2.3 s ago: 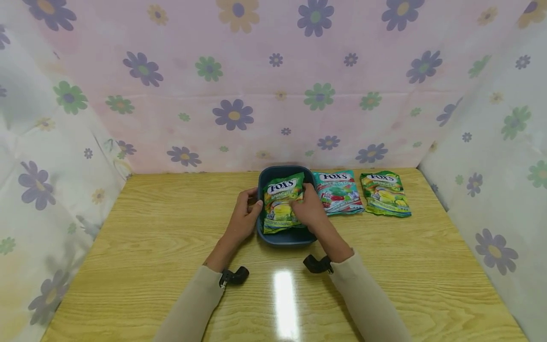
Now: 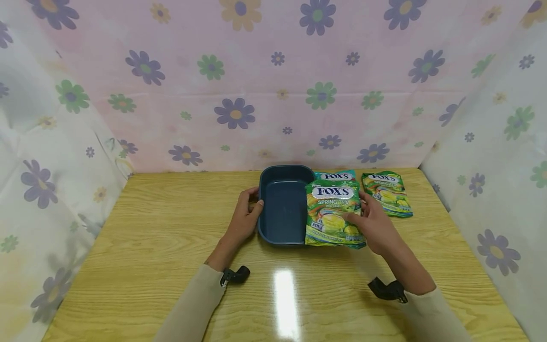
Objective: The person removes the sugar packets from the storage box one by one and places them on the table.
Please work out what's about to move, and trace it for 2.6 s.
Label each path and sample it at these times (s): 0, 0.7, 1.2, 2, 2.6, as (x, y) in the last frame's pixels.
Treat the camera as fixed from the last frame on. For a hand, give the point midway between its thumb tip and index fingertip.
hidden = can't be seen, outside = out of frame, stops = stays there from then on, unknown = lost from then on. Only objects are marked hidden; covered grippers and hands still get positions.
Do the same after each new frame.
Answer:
green Fox's Spring Tea candy packet: (334, 215) (346, 226) (349, 241) (348, 251) (348, 252)
right hand: (347, 201) (358, 213) (360, 226) (349, 235) (359, 238)

